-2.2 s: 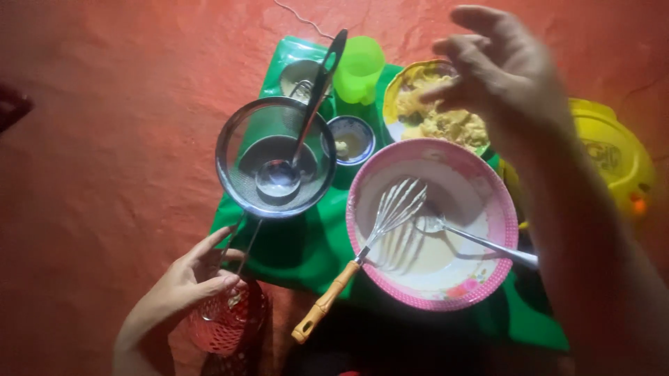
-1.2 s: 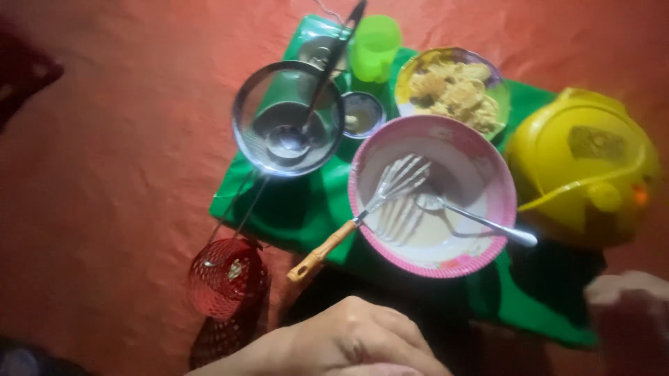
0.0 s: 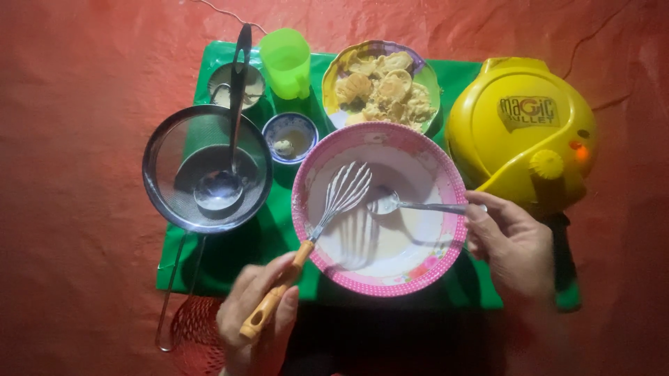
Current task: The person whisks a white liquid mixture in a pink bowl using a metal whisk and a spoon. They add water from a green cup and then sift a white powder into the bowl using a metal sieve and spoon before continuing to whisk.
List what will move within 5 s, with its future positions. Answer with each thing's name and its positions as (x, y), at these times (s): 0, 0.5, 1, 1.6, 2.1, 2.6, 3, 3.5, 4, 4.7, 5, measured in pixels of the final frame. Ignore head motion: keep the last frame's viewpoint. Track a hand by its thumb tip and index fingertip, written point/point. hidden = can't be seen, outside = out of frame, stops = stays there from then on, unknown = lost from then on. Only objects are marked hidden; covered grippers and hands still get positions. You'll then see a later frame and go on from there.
wire whisk with wooden handle: (310, 242) (313, 235) (299, 236) (294, 240) (291, 235) (290, 239) (300, 254) (297, 276) (310, 249) (312, 244) (333, 248)
small metal spoon: (429, 207) (453, 194) (439, 208) (404, 196) (393, 207) (401, 235) (425, 224) (433, 219) (426, 202) (458, 209) (437, 196)
left hand: (294, 288)/(288, 257) (298, 283)/(287, 245) (282, 301)/(275, 269) (262, 301)/(255, 296) (259, 293)/(246, 292) (281, 279)/(257, 284) (295, 302)/(287, 289) (280, 332)/(275, 302) (290, 296)/(284, 278) (306, 301)/(305, 277) (325, 301)/(327, 271)
right hand: (469, 207)/(464, 196) (498, 202)/(487, 193) (478, 211)/(467, 205) (432, 202)/(425, 194) (415, 214)/(405, 205) (432, 248)/(424, 236) (463, 225)/(454, 218) (469, 217)/(459, 210) (455, 207)/(447, 201) (493, 206)/(482, 202) (471, 202)/(461, 196)

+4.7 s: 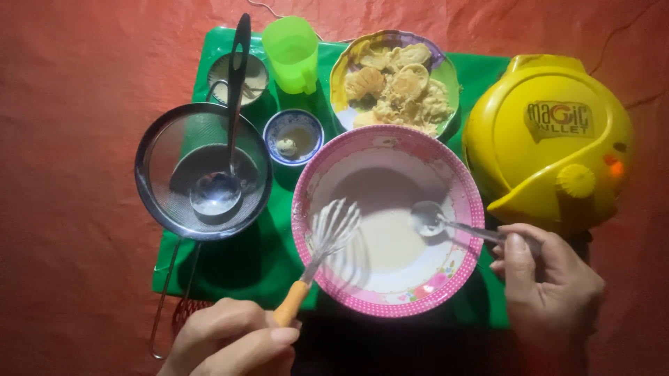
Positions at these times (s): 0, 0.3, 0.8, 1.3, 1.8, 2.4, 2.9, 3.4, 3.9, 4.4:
wire whisk with wooden handle: (305, 280) (329, 285) (355, 292) (310, 297) (344, 295) (308, 288) (299, 294) (312, 287) (333, 303) (341, 265)
small metal spoon: (473, 231) (450, 217) (416, 206) (449, 237) (416, 213) (442, 226) (436, 223) (446, 227) (457, 231) (471, 230)
left hand: (295, 350)/(294, 326) (317, 350)/(319, 319) (343, 367)/(354, 326) outside/(298, 344) (340, 365)/(342, 346) outside/(308, 353) outside/(294, 360) (317, 364)/(320, 339) outside/(336, 354) (334, 336)/(348, 310)
right hand: (514, 235)/(502, 228) (490, 231)/(478, 222) (451, 228)/(440, 216) (501, 247)/(491, 237) (456, 235)/(447, 224) (494, 240)/(482, 229) (475, 243)/(459, 230) (495, 235)/(483, 225) (504, 238)/(494, 227) (514, 249)/(501, 240)

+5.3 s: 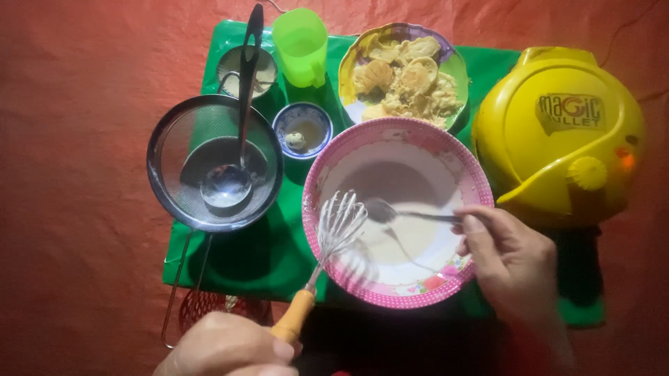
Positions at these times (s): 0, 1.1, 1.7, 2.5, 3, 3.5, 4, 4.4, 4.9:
wire whisk with wooden handle: (308, 289) (334, 279) (381, 277) (331, 281) (338, 289) (381, 319) (367, 284) (344, 280) (396, 259)
small metal spoon: (424, 216) (466, 242) (446, 188) (429, 229) (449, 241) (479, 230) (486, 201) (504, 204) (516, 204)
left hand: outside/(298, 365) (330, 363)/(333, 334) (378, 339)/(386, 326) (320, 366)/(322, 331) outside/(343, 346) (397, 364)/outside (373, 359)/(380, 340) (348, 340)/(343, 316) (376, 327)/(380, 280)
right hand: (472, 220)/(460, 211) (513, 258)/(497, 249) (483, 198)/(470, 192) (475, 221)/(461, 215) (495, 227)/(479, 224) (516, 221)/(501, 215) (537, 208)/(523, 201) (561, 212)/(545, 204) (582, 217)/(565, 210)

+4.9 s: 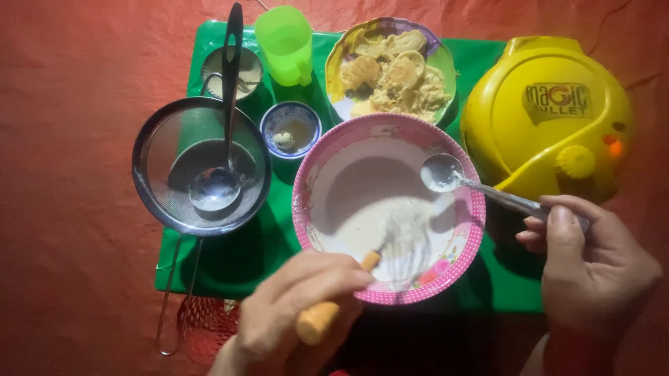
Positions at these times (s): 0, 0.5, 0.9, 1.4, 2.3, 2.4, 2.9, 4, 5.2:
wire whisk with wooden handle: (374, 256) (328, 295) (337, 256) (339, 233) (343, 294) (357, 284) (325, 250) (333, 263) (377, 218)
small metal spoon: (500, 195) (495, 198) (495, 199) (503, 199) (457, 180) (439, 178) (446, 179) (468, 180) (448, 165)
left hand: (355, 326)/(359, 277) (337, 341)/(329, 290) (329, 282)/(326, 244) (324, 256)/(322, 221) (341, 340)/(336, 289) (351, 324)/(348, 281) (307, 295)/(312, 265) (322, 298)/(308, 284) (382, 284)/(390, 264)
right hand: (564, 205)/(548, 199) (559, 207)/(544, 200) (561, 209)/(545, 201) (566, 208)/(550, 203) (492, 192)/(482, 185) (467, 196)/(458, 185) (475, 190)/(466, 183) (497, 196)/(485, 186) (475, 178)/(465, 169)

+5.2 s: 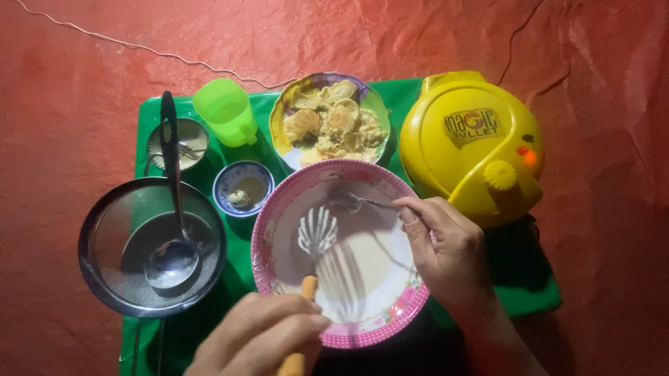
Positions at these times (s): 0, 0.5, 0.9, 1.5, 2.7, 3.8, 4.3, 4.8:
wire whisk with wooden handle: (310, 277) (298, 326) (271, 294) (252, 325) (248, 332) (243, 325) (247, 354) outside
small metal spoon: (380, 205) (394, 226) (407, 204) (384, 218) (397, 227) (411, 221) (385, 217) (345, 217)
left hand: (324, 342)/(327, 321) outside outside/(284, 335) outside outside outside/(256, 360) outside outside
right hand: (405, 212)/(396, 205) (429, 223)/(418, 218) (447, 203)/(439, 197) (415, 213)/(407, 211) (436, 218)/(425, 217) (449, 210)/(437, 209) (424, 205)/(411, 207) (371, 212)/(363, 210)

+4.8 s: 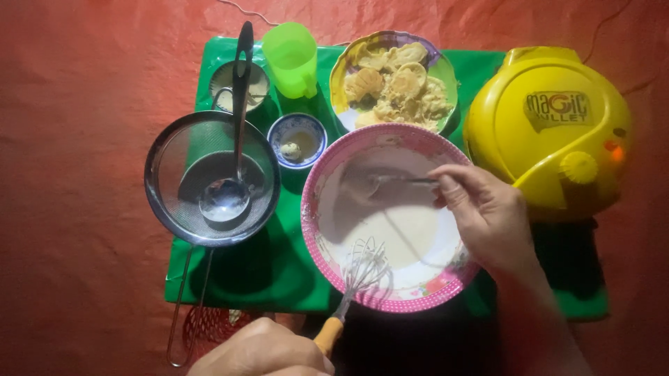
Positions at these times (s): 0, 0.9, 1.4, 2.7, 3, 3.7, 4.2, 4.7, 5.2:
wire whisk with wooden handle: (337, 317) (322, 265) (331, 267) (372, 302) (375, 284) (380, 283) (324, 263) (341, 242) (337, 236)
small metal spoon: (410, 181) (419, 215) (421, 254) (466, 205) (485, 224) (406, 189) (453, 185) (441, 192) (438, 197)
left hand: (327, 374)/outside (325, 339)/(330, 309) (338, 354)/(340, 317) (377, 361)/(376, 361) (371, 350)/(383, 331) (372, 356)/(389, 337) (304, 341)/(305, 323) (315, 291)/(319, 274) (314, 281)/(311, 271)
right hand: (441, 180)/(431, 176) (460, 211)/(449, 208) (458, 262)/(447, 254) (517, 202)/(501, 199) (524, 215)/(506, 213) (445, 177)/(433, 180) (502, 175)/(488, 176) (487, 184)/(473, 185) (482, 190)/(467, 189)

